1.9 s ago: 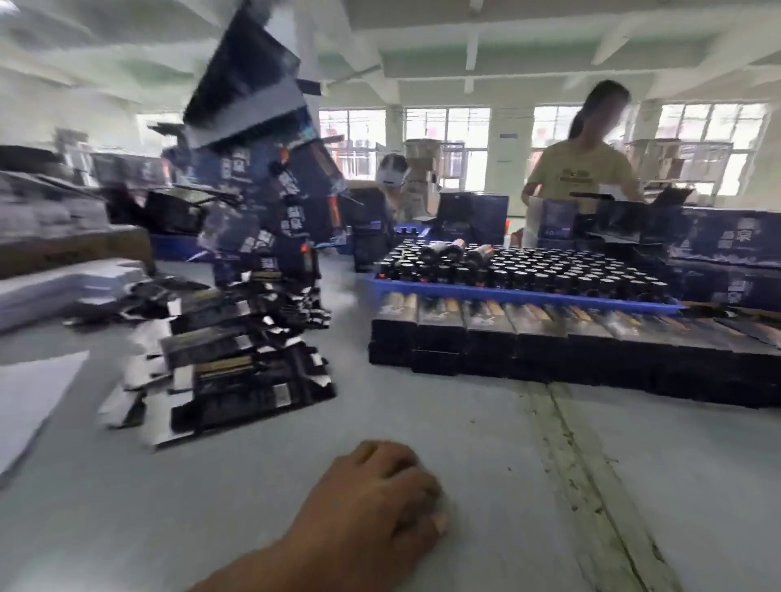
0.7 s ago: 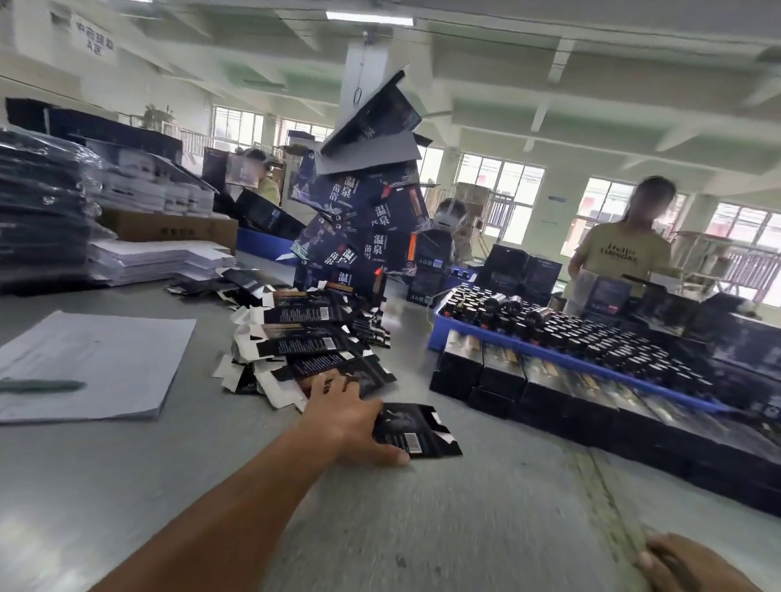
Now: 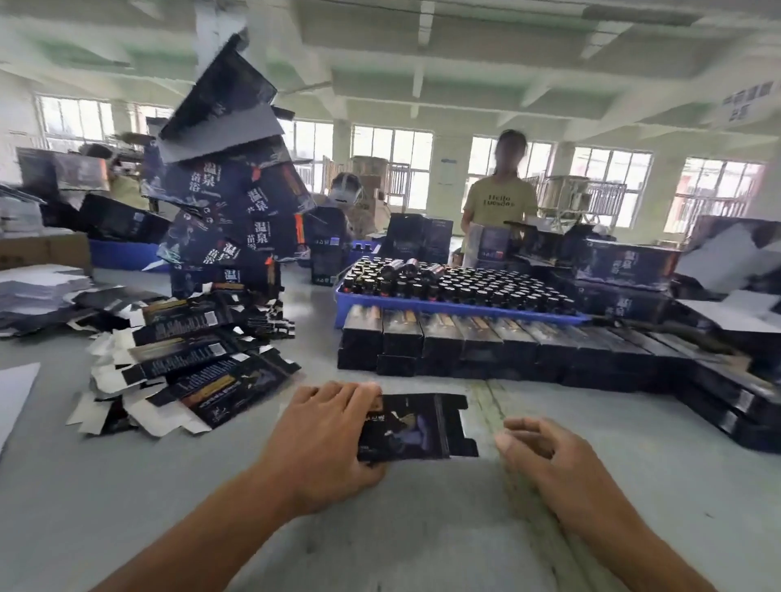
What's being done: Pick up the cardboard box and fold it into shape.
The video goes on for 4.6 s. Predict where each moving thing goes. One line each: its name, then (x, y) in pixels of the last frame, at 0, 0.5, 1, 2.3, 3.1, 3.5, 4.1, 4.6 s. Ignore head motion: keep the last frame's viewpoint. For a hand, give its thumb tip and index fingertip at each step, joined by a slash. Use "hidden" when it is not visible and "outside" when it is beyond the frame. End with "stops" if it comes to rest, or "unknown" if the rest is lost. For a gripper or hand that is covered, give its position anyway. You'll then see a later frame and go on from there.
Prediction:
small black printed cardboard box: (382, 426) (430, 419) (416, 407) (409, 418) (418, 420) (431, 428) (433, 428) (457, 384)
left hand: (398, 459)/(382, 385) (449, 472)/(413, 376) (439, 457)/(428, 368) (410, 467)/(445, 407) (420, 467)/(447, 398) (436, 476)/(448, 380) (441, 478)/(447, 379) (424, 420)/(406, 345)
right hand: (494, 435)/(498, 426) (493, 409)/(501, 407) (463, 406)/(454, 375) (447, 445)/(449, 394) (474, 426)/(462, 401) (462, 431)/(463, 418) (466, 431)/(466, 418) (475, 454)/(477, 398)

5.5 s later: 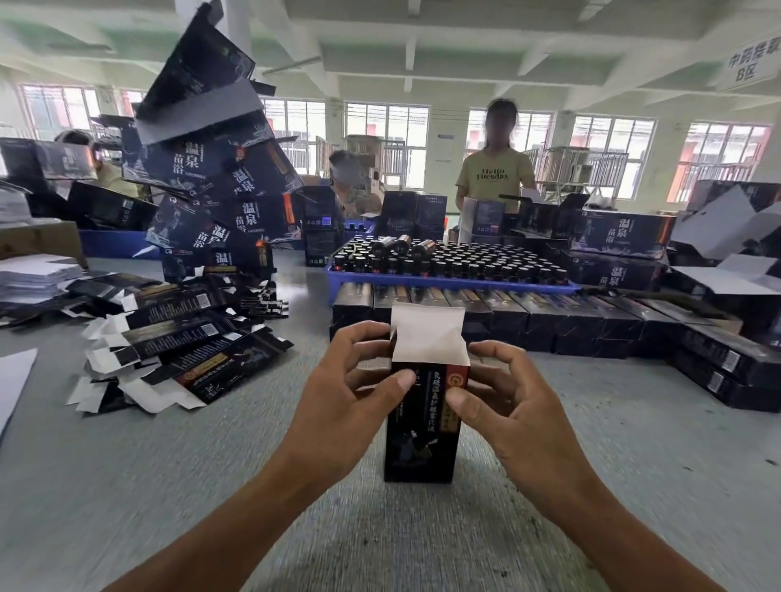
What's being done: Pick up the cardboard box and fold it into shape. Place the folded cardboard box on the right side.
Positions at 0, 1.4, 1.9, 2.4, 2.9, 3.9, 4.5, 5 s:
small black printed cardboard box: (425, 415) (430, 422) (430, 422) (437, 414) (446, 375) (664, 369) (666, 364) hidden
left hand: (409, 378)/(397, 331) (410, 361)/(420, 355) (403, 369)/(419, 348) (419, 387)/(417, 352) (396, 382)/(375, 348) unknown
right hand: (450, 394)/(469, 347) (476, 375)/(468, 354) (471, 377)/(456, 361) (452, 388)/(456, 344) (424, 431)/(449, 362) (677, 386)/(671, 373) (647, 379)/(652, 339) unknown

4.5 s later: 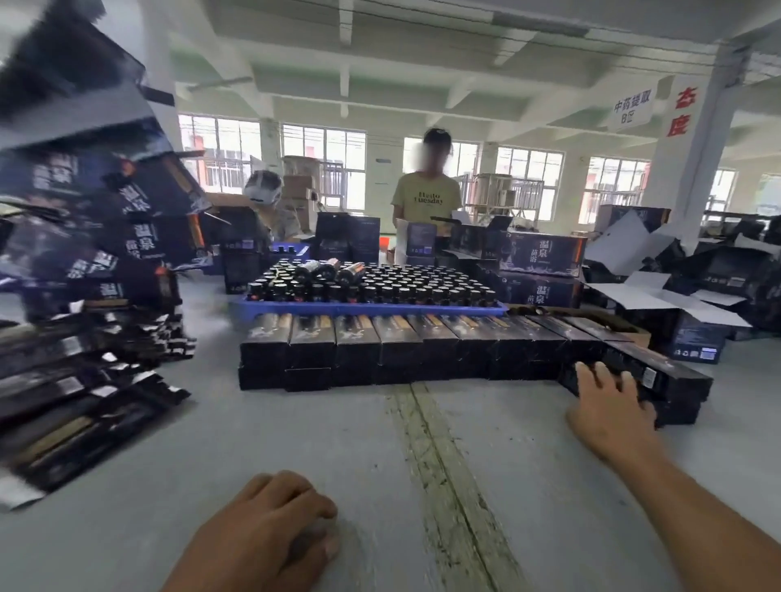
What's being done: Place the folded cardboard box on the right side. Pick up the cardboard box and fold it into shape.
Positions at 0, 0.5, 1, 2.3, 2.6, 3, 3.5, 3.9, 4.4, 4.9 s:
small black printed cardboard box: (596, 386) hidden hidden (615, 407) stops
small black printed cardboard box: (85, 437) (85, 437) hidden (336, 462) (337, 463) (314, 477) (306, 468) (306, 462) (299, 457) (300, 453)

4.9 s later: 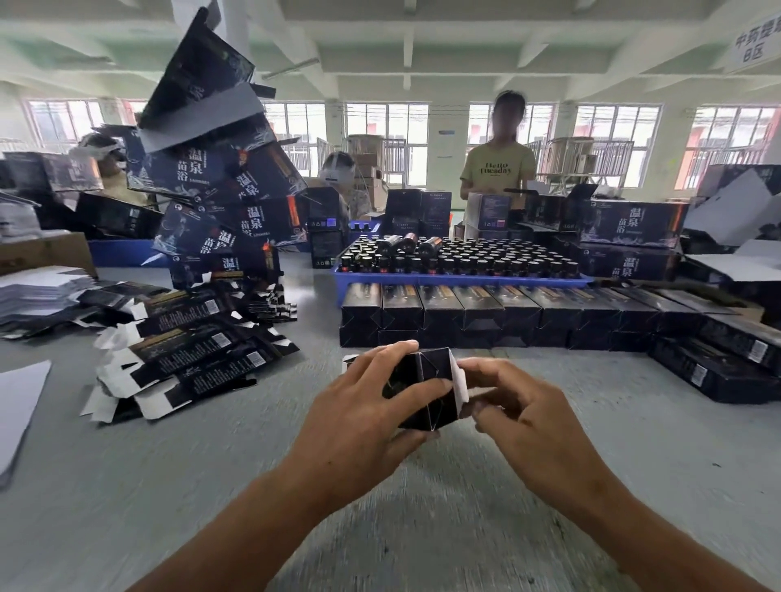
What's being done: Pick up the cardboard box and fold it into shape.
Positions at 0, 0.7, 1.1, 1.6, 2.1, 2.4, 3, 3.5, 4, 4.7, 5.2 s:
small black printed cardboard box: (412, 388) (431, 399) (430, 399) (424, 371) (437, 419) (443, 414) (439, 417) (441, 417) (442, 417) (411, 386) (582, 310)
left hand: (426, 437)/(438, 377) (449, 449)/(436, 344) (447, 446)/(437, 344) (382, 347)/(363, 302) (441, 392)/(406, 338) (428, 375)/(418, 334) (418, 368)/(421, 354) (420, 375)/(420, 359) (413, 362)/(426, 338) (385, 366)/(363, 335) (391, 416)/(382, 376)
right hand: (470, 400)/(452, 363) (459, 398)/(459, 395) (449, 396)/(455, 367) (469, 436)/(460, 385) (470, 388)/(476, 350) (473, 377)/(481, 331) (477, 375)/(469, 362) (487, 366)/(471, 337) (483, 367)/(470, 352) (411, 470)/(425, 388) (588, 339)/(606, 326)

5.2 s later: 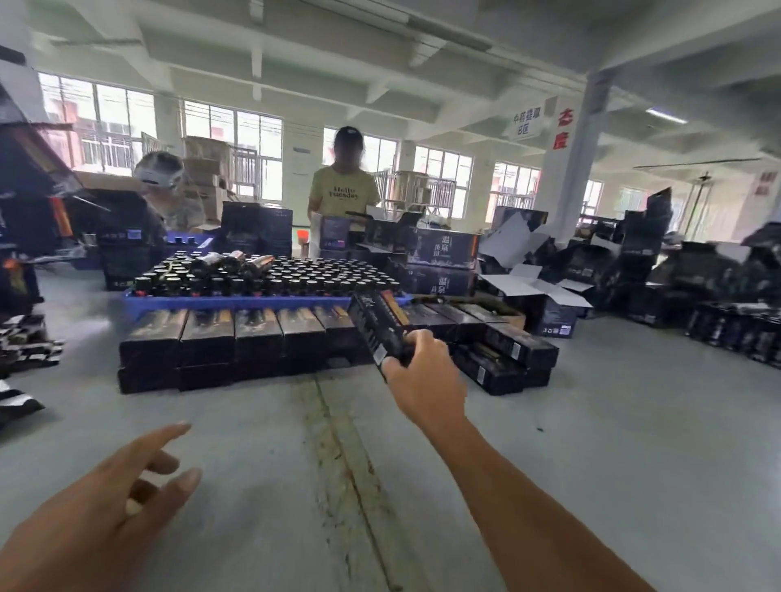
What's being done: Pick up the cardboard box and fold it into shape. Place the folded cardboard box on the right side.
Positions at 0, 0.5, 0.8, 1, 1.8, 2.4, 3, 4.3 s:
small black printed cardboard box: (384, 330) (480, 344) hidden hidden hidden hidden (468, 354) (468, 354)
small black printed cardboard box: outside outside outside outside outside (84, 480) (137, 450) (195, 459)
left hand: (166, 479)/(164, 427) (171, 516)/(180, 491) unknown
right hand: (387, 357)/(403, 343) (479, 361)/(489, 350) unknown

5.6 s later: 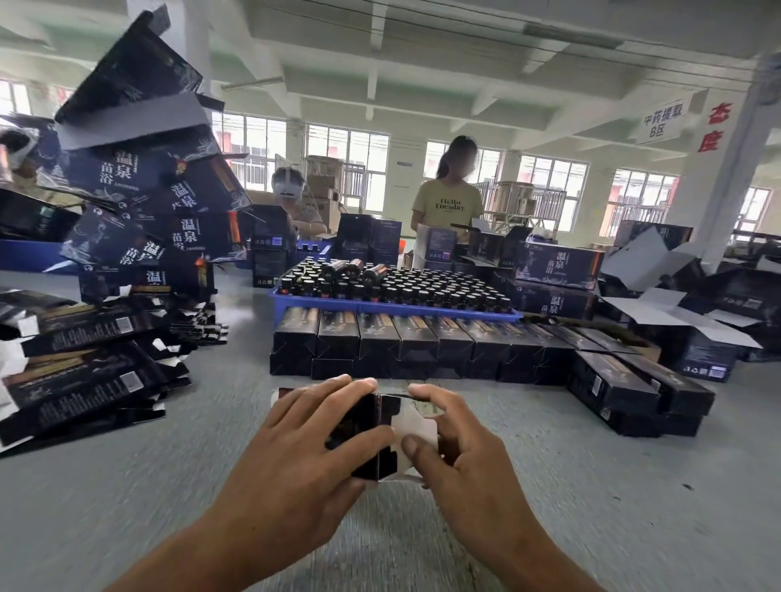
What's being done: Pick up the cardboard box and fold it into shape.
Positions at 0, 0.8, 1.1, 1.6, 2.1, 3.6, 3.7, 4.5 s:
small black printed cardboard box: (360, 433) (347, 430) (350, 432) (351, 428) (363, 436) (364, 445) (368, 451) (372, 459)
left hand: (363, 490)/(390, 435) (350, 482)/(378, 418) (351, 481)/(381, 422) (349, 479)/(377, 423) (371, 476)/(375, 380) (348, 425)/(332, 360) (352, 433)/(336, 366) (342, 408)/(358, 384)
right hand: (405, 435)/(404, 388) (381, 458)/(381, 406) (389, 460)/(391, 408) (415, 449)/(399, 394) (401, 443)/(390, 426) (375, 470)/(383, 430) (395, 449)/(403, 404) (411, 420)/(404, 373)

